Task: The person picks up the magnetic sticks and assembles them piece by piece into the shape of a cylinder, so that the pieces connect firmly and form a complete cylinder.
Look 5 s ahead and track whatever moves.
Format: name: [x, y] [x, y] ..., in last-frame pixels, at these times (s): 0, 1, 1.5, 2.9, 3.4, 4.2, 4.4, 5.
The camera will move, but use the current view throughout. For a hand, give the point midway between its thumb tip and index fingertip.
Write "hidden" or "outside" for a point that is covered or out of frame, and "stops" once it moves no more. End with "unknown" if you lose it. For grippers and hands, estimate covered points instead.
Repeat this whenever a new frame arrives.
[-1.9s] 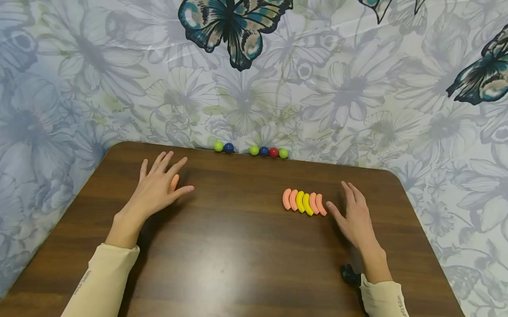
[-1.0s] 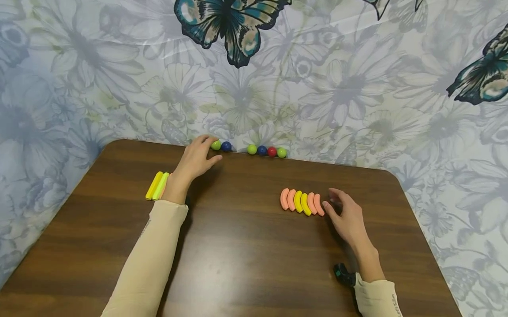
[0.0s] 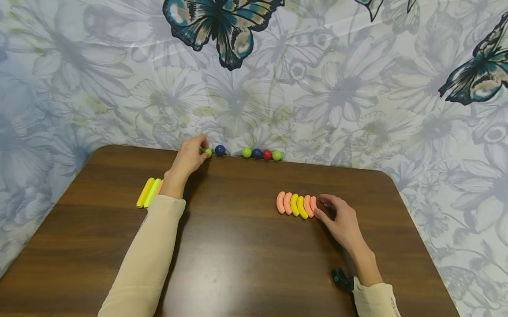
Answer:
green magnetic ball: [207, 152] [211, 158] [213, 167] [223, 183] [221, 191] stops
pink curved magnetic stick: [314, 206] [325, 202] [322, 200] [234, 217] [226, 215] [228, 209] stops
left hand: [202, 151] [205, 157] [208, 165] [220, 181] [218, 189] [219, 193] stops
right hand: [311, 204] [319, 205] [317, 203] [229, 219] [222, 218] [222, 212] [221, 212] [247, 179]

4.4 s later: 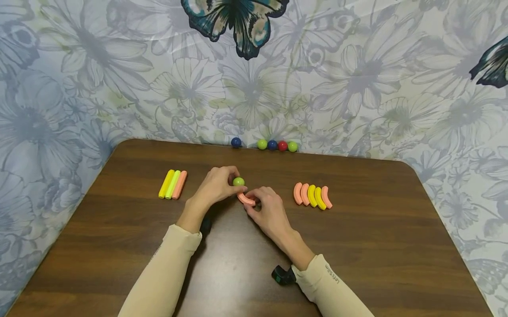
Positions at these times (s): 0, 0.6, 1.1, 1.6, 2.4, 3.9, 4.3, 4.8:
green magnetic ball: [292, 147] [292, 147] [292, 147] [292, 147] [293, 148] [277, 180] [270, 187] [260, 201]
right hand: [239, 202] [264, 170] [287, 148] [285, 146] [285, 147] [269, 180] [261, 188] [252, 202]

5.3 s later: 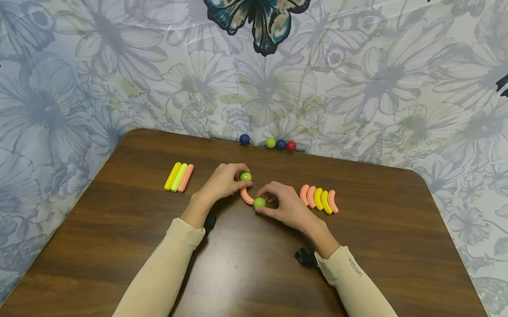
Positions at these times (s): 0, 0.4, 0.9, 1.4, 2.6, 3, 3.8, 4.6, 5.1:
pink curved magnetic stick: [332, 202] [332, 202] [332, 202] [332, 202] [345, 206] [350, 197] [304, 176] [264, 173] [261, 175]
right hand: [250, 204] [255, 198] [300, 186] [329, 193] [339, 204] [344, 196] [298, 177] [260, 173] [255, 176]

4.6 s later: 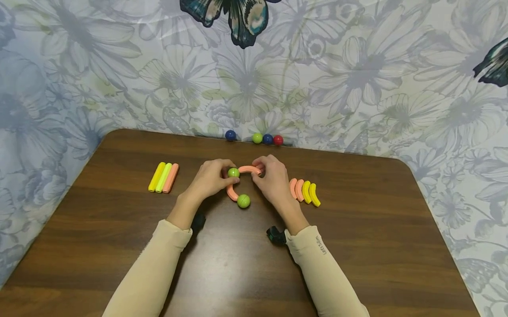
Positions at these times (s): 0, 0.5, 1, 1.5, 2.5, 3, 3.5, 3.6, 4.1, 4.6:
right hand: [247, 170] [243, 173] [241, 173] [241, 172] [240, 172] [240, 174] [240, 174] [241, 172] [273, 140] [271, 140]

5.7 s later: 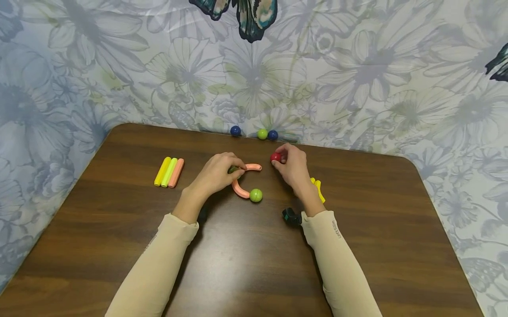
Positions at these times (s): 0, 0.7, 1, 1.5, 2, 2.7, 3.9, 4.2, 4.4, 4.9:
red magnetic ball: [275, 158] [265, 169] [265, 169] [266, 169] [265, 170] [266, 169] [266, 169] [266, 169] [266, 169] [265, 173]
yellow curved magnetic stick: [319, 191] [319, 191] [319, 191] [319, 191] [319, 191] [327, 186] [284, 189] [275, 191] [273, 193] [266, 194]
right hand: [268, 157] [258, 169] [259, 168] [292, 167] [317, 180] [320, 187] [276, 192] [267, 194] [264, 196] [259, 196]

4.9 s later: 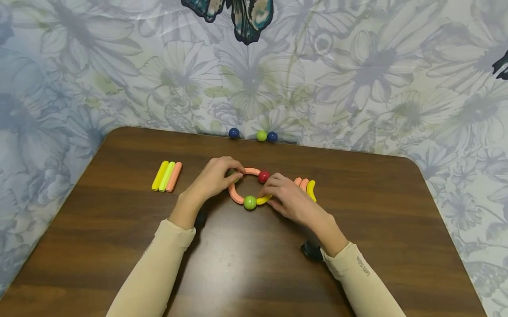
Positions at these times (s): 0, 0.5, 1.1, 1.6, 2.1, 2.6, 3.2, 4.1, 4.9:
green magnetic ball: [233, 173] [233, 174] [234, 175] [235, 176] [240, 173] [241, 174] [241, 174] [241, 174] [254, 168]
pink curved magnetic stick: [235, 195] [233, 196] [233, 196] [231, 196] [232, 193] [231, 193] [231, 193] [231, 193] [239, 173]
green magnetic ball: [250, 203] [247, 206] [246, 206] [243, 205] [242, 203] [238, 203] [237, 204] [237, 203] [235, 190]
pink curved magnetic stick: [251, 171] [253, 174] [254, 174] [254, 174] [256, 173] [256, 175] [256, 176] [256, 175] [266, 176]
red magnetic ball: [264, 177] [265, 180] [264, 180] [264, 182] [267, 185] [266, 189] [266, 191] stops
yellow curved magnetic stick: [264, 199] [260, 202] [260, 202] [261, 199] [260, 201] [258, 204] [257, 205] [256, 205] [249, 200]
left hand: [237, 175] [239, 177] [239, 178] [239, 179] [237, 173] [237, 176] [239, 176] [238, 175] [185, 156]
right hand: [258, 200] [254, 203] [253, 203] [265, 186] [262, 184] [258, 191] [258, 191] [257, 193] [257, 196]

